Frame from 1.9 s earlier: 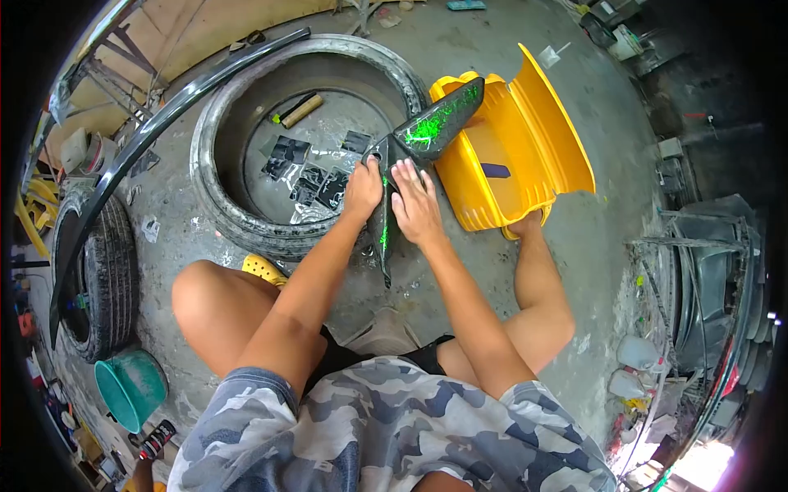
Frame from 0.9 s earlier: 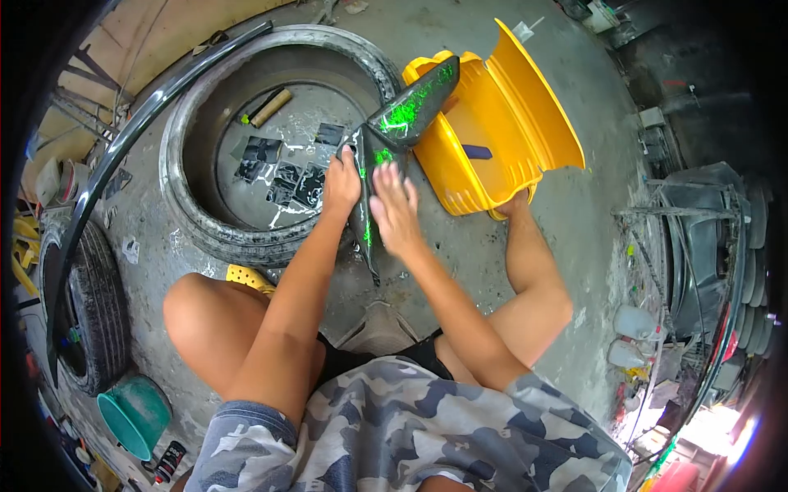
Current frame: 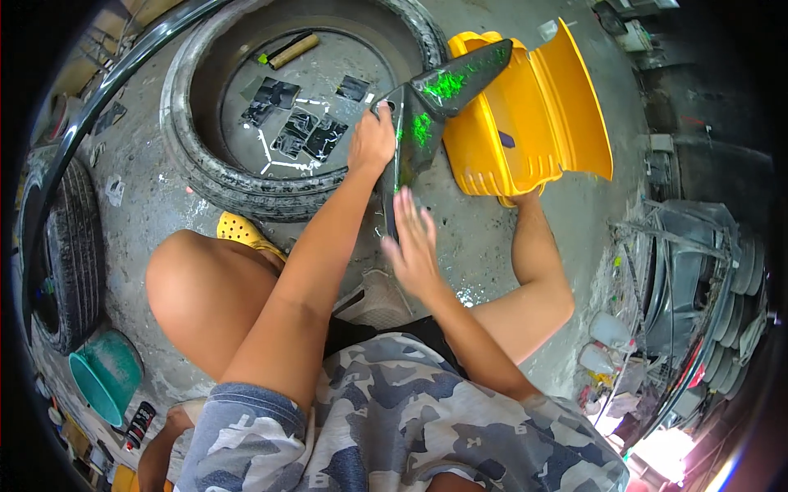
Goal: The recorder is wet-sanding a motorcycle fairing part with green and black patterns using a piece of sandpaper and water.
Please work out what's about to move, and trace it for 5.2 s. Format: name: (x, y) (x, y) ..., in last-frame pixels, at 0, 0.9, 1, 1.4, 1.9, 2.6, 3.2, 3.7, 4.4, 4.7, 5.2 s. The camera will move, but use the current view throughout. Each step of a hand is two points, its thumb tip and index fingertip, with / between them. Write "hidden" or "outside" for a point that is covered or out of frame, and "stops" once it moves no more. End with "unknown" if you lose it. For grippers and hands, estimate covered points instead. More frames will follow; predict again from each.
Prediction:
dark sandpaper piece: hidden hidden hidden hidden hidden (389, 112) (392, 161) (406, 145) (424, 127) (448, 155) (458, 172)
left hand: (383, 104)/(371, 120) (383, 108)/(376, 128) (371, 109)/(369, 131) (369, 110)/(369, 132) (366, 103)/(362, 120) (366, 103)/(364, 129) (361, 104)/(358, 125) (372, 107)/(364, 129) (371, 102)/(362, 123) (371, 103)/(355, 121) (460, 200)/(463, 157)
right hand: (384, 238)/(401, 195) (389, 113)/(402, 87) (385, 158)/(397, 121) (387, 180)/(398, 143) (385, 195)/(399, 156) (375, 133)/(394, 101) (378, 182)/(396, 142) (398, 142)/(424, 117) (419, 132)/(431, 114) (464, 154)/(459, 158) (462, 162)/(458, 160)

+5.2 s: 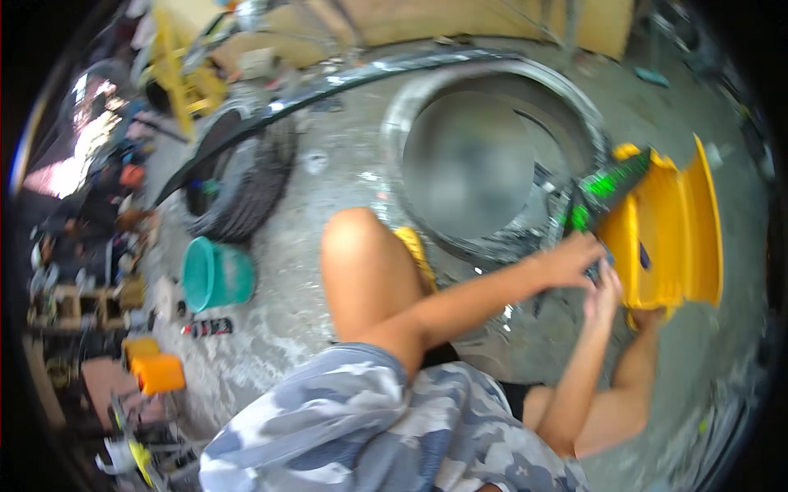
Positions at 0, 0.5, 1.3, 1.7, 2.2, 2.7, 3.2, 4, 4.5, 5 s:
dark sandpaper piece: (597, 269) (593, 250) (568, 270) (595, 217) (570, 201) (570, 203) (563, 231) (548, 280) (557, 290) (577, 224)
left hand: (590, 291)/(603, 253) (581, 246)/(584, 233) (590, 249)/(589, 251) (550, 177)/(542, 180) (557, 180)/(556, 186) (551, 181)/(552, 189) (542, 172)/(540, 175) (582, 186)/(551, 176) (583, 182)/(554, 175) (580, 177)/(556, 177)
right hand: (603, 262)/(601, 259) (606, 255)/(601, 245) (583, 267)/(574, 249) (603, 216)/(592, 201) (561, 217)/(572, 192) (554, 222)/(564, 199) (539, 257)/(542, 230) (544, 283)/(552, 253) (555, 290)/(558, 257) (571, 240)/(580, 216)

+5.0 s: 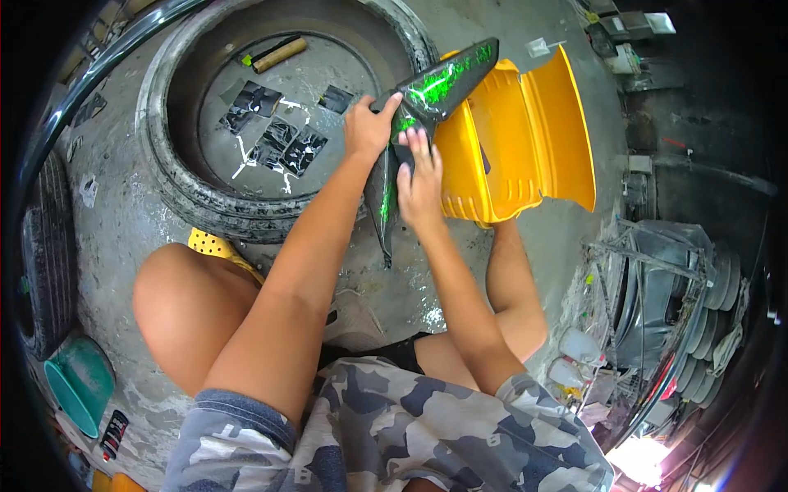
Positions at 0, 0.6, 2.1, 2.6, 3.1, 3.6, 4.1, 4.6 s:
dark sandpaper piece: (406, 154) (428, 130) (413, 174) (398, 113) (398, 165) (403, 202) (399, 190) (398, 157)
left hand: (401, 96)/(367, 99) (380, 87)/(378, 102) (373, 92)/(373, 99) (376, 92)/(378, 103) (366, 88)/(372, 110) (366, 85)/(371, 103) (372, 87)/(364, 102) (390, 89)/(372, 105)
right hand: (402, 175)/(409, 143) (421, 137)/(433, 111) (406, 173)/(423, 142) (400, 124)/(393, 97) (392, 177)/(396, 141) (397, 210)/(400, 173) (396, 192)/(396, 160) (397, 165)/(401, 132)

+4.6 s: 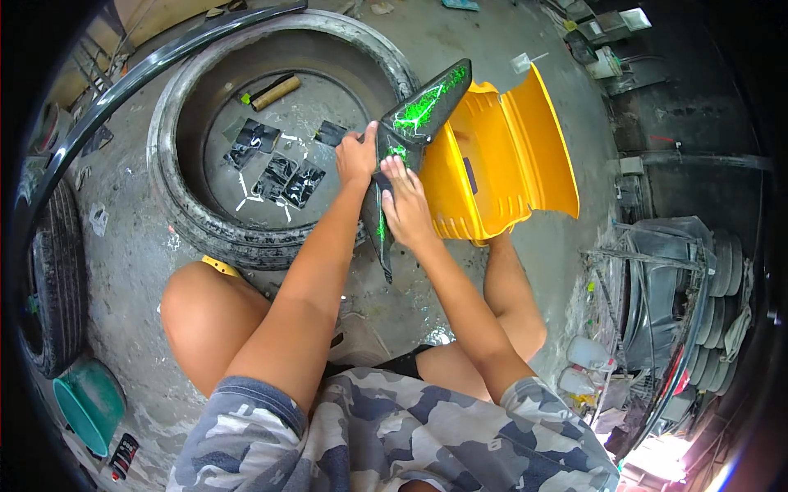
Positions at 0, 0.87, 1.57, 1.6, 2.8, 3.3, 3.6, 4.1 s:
dark sandpaper piece: (387, 186) (388, 250) (389, 247) (388, 234) (382, 190) (436, 167) (473, 168) (442, 178)
left hand: (375, 122)/(360, 139) (380, 125)/(352, 137) (377, 125)/(350, 138) (377, 126)/(350, 138) (380, 122)/(357, 137) (375, 127)/(351, 121) (380, 192)/(383, 153) (364, 265)/(374, 227)
right hand: (387, 193)/(387, 162) (389, 244)/(385, 213) (383, 246)/(380, 218) (384, 243)/(379, 216) (385, 213)/(382, 176) (451, 162)/(436, 164) (472, 161)/(471, 163) (440, 168)/(433, 168)

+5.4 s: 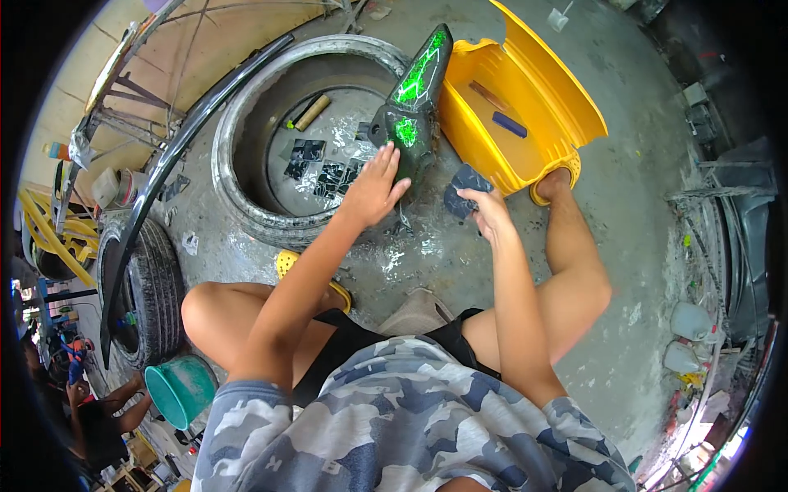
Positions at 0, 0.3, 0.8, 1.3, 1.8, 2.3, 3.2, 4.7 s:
black and green motorcycle fairing: (408, 113) (415, 115) (411, 113) (378, 109) (288, 145) (318, 120) (367, 111) (370, 108)
dark sandpaper piece: (467, 192) (459, 198) (440, 203) (450, 222) (377, 231) (369, 238) (431, 222) (413, 199)
left hand: (406, 181)/(394, 149) (413, 227)/(406, 190) (407, 133)/(370, 128) (372, 119)/(350, 124) (264, 169)/(281, 162) (312, 118)/(293, 128) (377, 99)/(349, 111) (380, 95)/(352, 114)
right hand: (460, 190)/(466, 176) (465, 187)/(460, 187) (441, 202)/(440, 199) (449, 232)/(451, 222) (384, 233)/(369, 205) (380, 232)/(364, 210) (444, 233)/(434, 196) (410, 212)/(417, 172)

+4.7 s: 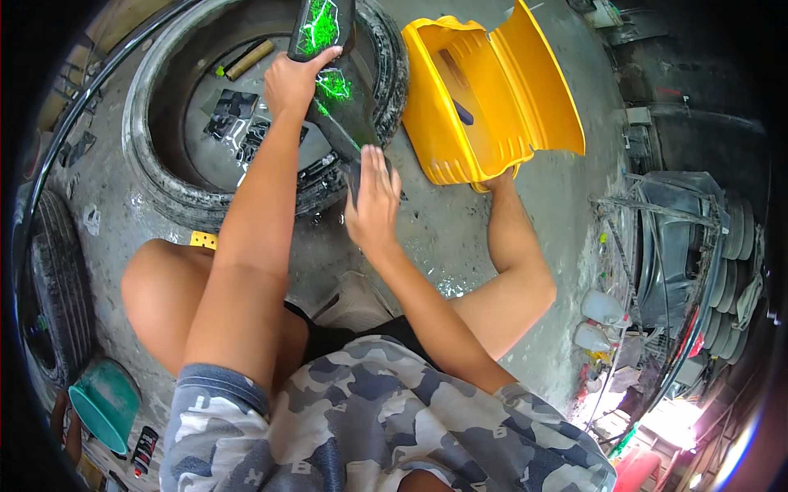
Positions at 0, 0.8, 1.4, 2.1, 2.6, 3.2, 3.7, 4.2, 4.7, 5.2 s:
black and green motorcycle fairing: (326, 65) (326, 68) (322, 69) (329, 67) (344, 64) (370, 78) stops
dark sandpaper piece: (358, 180) (403, 209) (360, 202) (397, 173) (441, 196) (409, 201) (388, 208) (382, 207) (373, 195) (389, 214)
left hand: (341, 52)/(295, 69) (340, 53)/(295, 66) (336, 52)/(290, 71) (340, 54)/(294, 68) (362, 50)/(314, 45) (394, 66)/(350, 55) (398, 66)/(351, 62) (389, 60)/(345, 60) (387, 59)/(342, 58) (387, 62)/(339, 62)
right hand: (353, 193)/(368, 150) (391, 224)/(401, 196) (378, 209)/(378, 163) (396, 181)/(405, 154) (450, 189)/(448, 167) (404, 211)/(407, 190) (371, 224)/(386, 187) (375, 226)/(391, 193) (364, 218)/(382, 179) (369, 223)/(381, 186)

